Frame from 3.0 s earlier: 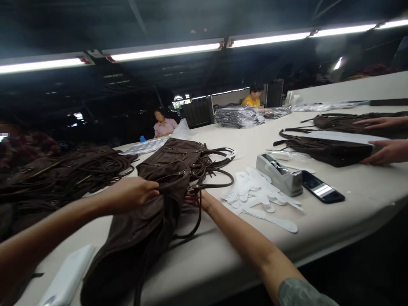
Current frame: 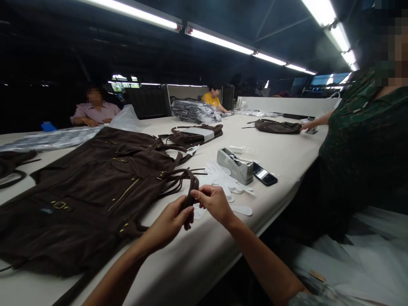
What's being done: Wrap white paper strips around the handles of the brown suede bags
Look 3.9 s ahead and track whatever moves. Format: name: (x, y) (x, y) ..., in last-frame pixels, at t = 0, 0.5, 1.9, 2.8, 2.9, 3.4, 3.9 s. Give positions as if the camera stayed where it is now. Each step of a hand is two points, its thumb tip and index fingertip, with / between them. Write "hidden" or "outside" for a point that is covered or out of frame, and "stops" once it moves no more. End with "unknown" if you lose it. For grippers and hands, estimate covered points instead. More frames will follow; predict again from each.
brown suede bag: (86, 212) (96, 206) (59, 228) (56, 230) (56, 230) (56, 230) (62, 228)
white paper strip: hidden hidden (193, 205) (177, 200) (177, 197) (171, 197) (174, 206)
left hand: (198, 205)/(197, 207) (202, 216)/(201, 215) (179, 210)/(183, 199) (175, 207)/(182, 209) (176, 210)/(182, 205) (170, 208)/(177, 207) (177, 209)/(177, 209)
right hand: (192, 191)/(195, 201) (216, 186)/(223, 182) (197, 201)/(198, 199) (177, 209)/(176, 201) (176, 205)/(176, 204) (174, 200)/(177, 191) (173, 218)/(168, 204)

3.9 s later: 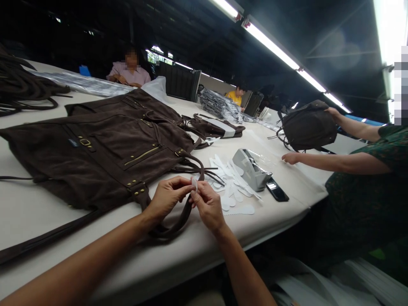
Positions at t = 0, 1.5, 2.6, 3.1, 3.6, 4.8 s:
white paper strip: (194, 183) (198, 188) (198, 193) (198, 192) (202, 199) (209, 207)
left hand: (197, 187)/(195, 187) (198, 187)/(192, 195) (198, 189)/(196, 196) (203, 192)/(196, 199) (205, 200)/(201, 203) (201, 196)/(192, 209)
right hand: (192, 193)/(190, 178) (202, 192)/(200, 180) (205, 197)/(198, 185) (202, 194)/(199, 189) (205, 204)/(203, 201) (226, 210)/(227, 215)

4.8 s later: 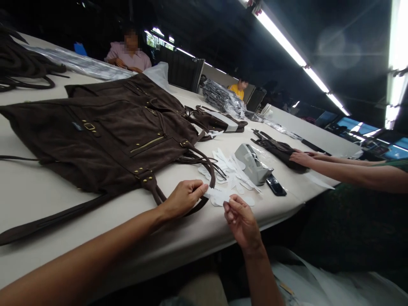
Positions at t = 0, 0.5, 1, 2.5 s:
brown suede bag: (103, 143) (128, 147) (137, 144) (107, 140)
white paper strip: (215, 196) (219, 201) (222, 182) (206, 167)
left hand: (209, 185)/(199, 197) (210, 195)/(198, 204) (226, 174)/(211, 181) (200, 198)/(201, 192)
right hand: (232, 199)/(232, 203) (206, 203)/(211, 205) (226, 183)/(220, 197) (202, 175)/(191, 170)

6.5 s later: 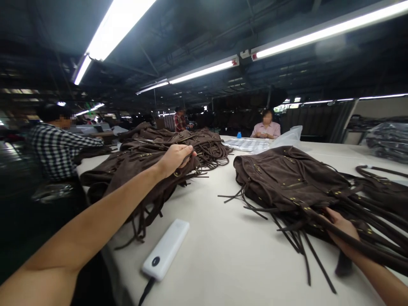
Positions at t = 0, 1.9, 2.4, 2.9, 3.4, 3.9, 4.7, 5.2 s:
brown suede bag: (290, 180) (324, 192) stops
brown suede bag: (137, 174) (204, 127) (338, 173) (269, 228) (268, 237) (285, 265) outside (326, 286)
right hand: (321, 214)/(317, 208) (259, 190)/(242, 196) outside (283, 273)/(294, 284) outside unknown

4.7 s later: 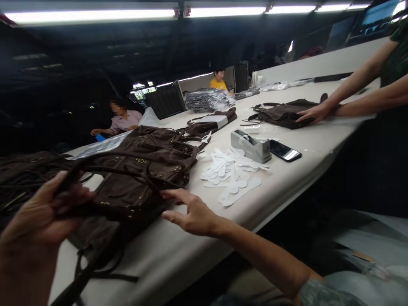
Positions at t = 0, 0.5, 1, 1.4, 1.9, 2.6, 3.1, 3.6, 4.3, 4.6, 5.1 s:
brown suede bag: (124, 194) (116, 189) (110, 194) (101, 199) (100, 195) (135, 177) (155, 158) (157, 156) (149, 164) (122, 189) (109, 198)
white paper strip: hidden hidden hidden hidden hidden hidden hidden hidden (210, 163) (213, 188) (210, 187)
right hand: (164, 219)/(160, 196) (139, 195)/(146, 188) (147, 178)/(151, 174) (195, 174)/(191, 174) (220, 184)/(219, 181) (221, 177)/(221, 173) (217, 169)/(221, 171) (219, 161)/(221, 158) (215, 154)/(219, 156) (212, 184)/(219, 184) (206, 189)/(211, 184)

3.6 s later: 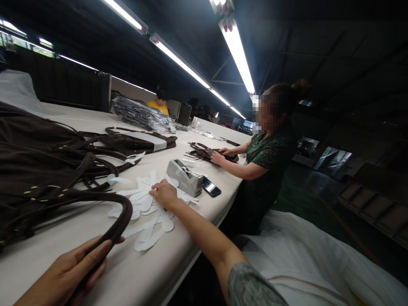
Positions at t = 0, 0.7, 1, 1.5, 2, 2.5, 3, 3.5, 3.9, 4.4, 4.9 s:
brown suede bag: (22, 174) outside outside hidden hidden hidden hidden hidden hidden hidden hidden
white paper strip: hidden (145, 197) (137, 233) (134, 232) (109, 242) (100, 245) (100, 248) (112, 244) (116, 244) (110, 254) (107, 254)
left hand: (110, 240)/(121, 244) (105, 238)/(106, 244) (78, 225)/(84, 226) (104, 244)/(101, 282) (109, 245)/(114, 253) (97, 251)/(114, 229) (99, 246)/(120, 235) (97, 247)/(122, 229) (112, 248)/(114, 252) (111, 252)/(109, 263) (111, 254)/(105, 268)
right hand: (149, 193)/(152, 190) (157, 185)/(159, 189) (140, 227)/(147, 227) (128, 237)/(135, 228) (117, 246)/(122, 239) (104, 246)/(101, 246) (115, 234)/(110, 237) (124, 231)/(123, 229) (126, 230)/(126, 234) (112, 244)/(109, 243) (111, 249)/(106, 245)

